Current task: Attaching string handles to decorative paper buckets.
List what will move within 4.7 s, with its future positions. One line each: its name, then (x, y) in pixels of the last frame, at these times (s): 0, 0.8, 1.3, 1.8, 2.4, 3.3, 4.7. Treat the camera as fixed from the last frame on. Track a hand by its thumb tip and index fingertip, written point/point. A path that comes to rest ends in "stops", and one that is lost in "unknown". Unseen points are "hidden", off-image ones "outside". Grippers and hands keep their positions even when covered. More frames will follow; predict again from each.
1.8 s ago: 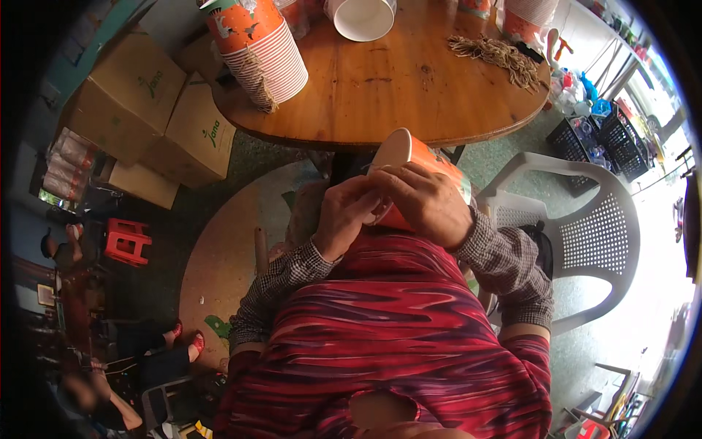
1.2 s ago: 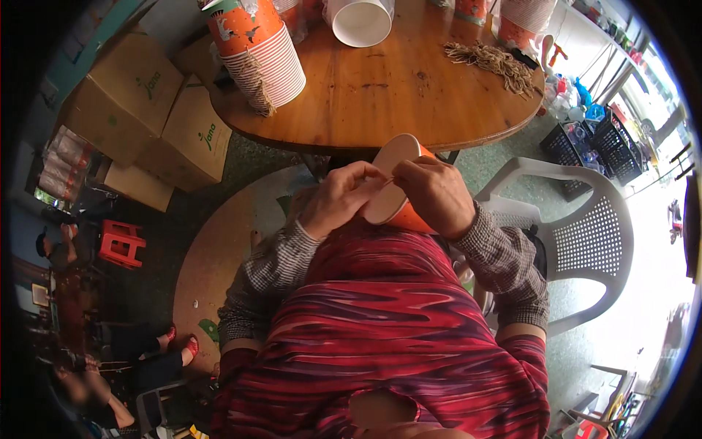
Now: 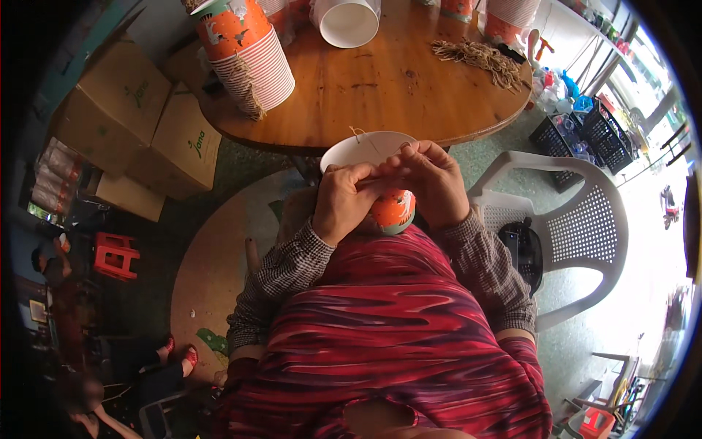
orange patterned paper bucket: (373, 181) (372, 198) (377, 197) (380, 197) (377, 198) (390, 198) (375, 198)
left hand: (390, 181)/(386, 176) (356, 152)/(360, 150) (367, 155)/(376, 162) (369, 152)/(378, 153) (351, 154)/(348, 152) (379, 143)/(389, 141) (368, 147)/(369, 145)
right hand: (414, 147)/(410, 150) (388, 146)/(389, 143) (374, 134)/(370, 131) (387, 152)/(381, 142) (386, 142)/(388, 139) (388, 140)/(390, 133) (383, 158)/(389, 150)

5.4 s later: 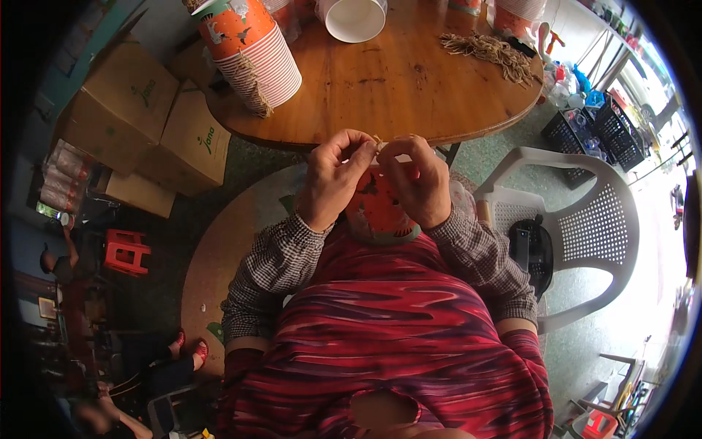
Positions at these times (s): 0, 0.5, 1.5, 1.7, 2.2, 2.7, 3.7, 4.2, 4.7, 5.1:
orange patterned paper bucket: (382, 198) (383, 197) (380, 199) (380, 199) (383, 199) (384, 200) (386, 194) (378, 179) (377, 178) (370, 174)
tan twine string: (378, 147) (379, 150) (383, 165) (383, 161) (378, 154) (380, 156) (379, 172) (368, 181) (372, 141) (369, 158)
left hand: (372, 143)/(375, 144) (376, 152)/(375, 148) (374, 165)/(380, 166) (377, 165)/(383, 160) (374, 153)/(380, 152) (371, 157)/(373, 161) (379, 181)/(357, 195) (353, 164)/(349, 159) (369, 157)/(371, 153) (361, 174)/(356, 171)
right hand: (388, 161)/(391, 153) (393, 159)/(393, 151) (386, 161)/(394, 153) (387, 160)/(391, 152) (387, 162)/(386, 154) (392, 156)/(390, 153) (397, 156)/(400, 154) (396, 182)/(384, 159) (376, 148)/(372, 134) (376, 114)/(370, 108)

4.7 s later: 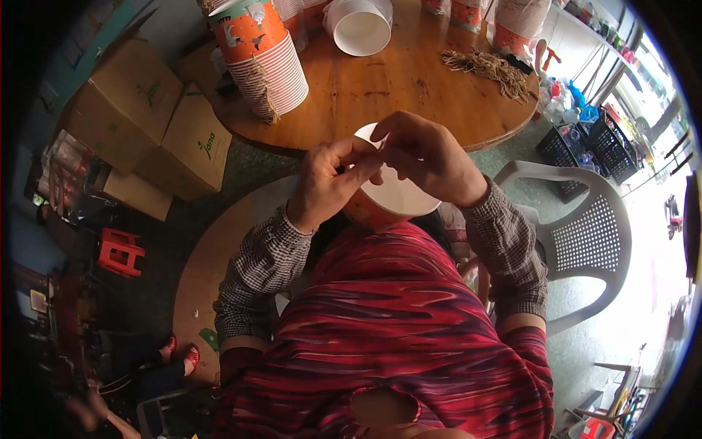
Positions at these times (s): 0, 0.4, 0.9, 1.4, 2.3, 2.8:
orange patterned paper bucket: (385, 181) (378, 178) (416, 176) (380, 183) (343, 184) (349, 105)
tan twine string: (382, 147) (379, 162) (446, 142) (397, 155) (358, 190) (328, 85)
left hand: (378, 162)/(379, 159) (370, 177)/(365, 175) (392, 214)/(386, 207) (376, 209)/(370, 197) (336, 191)/(342, 174) (314, 124)/(306, 105)
right hand: (386, 153)/(382, 140) (388, 122)/(382, 116) (462, 79)/(455, 77) (437, 87)/(431, 84) (409, 213)/(403, 197) (391, 150)/(394, 144)

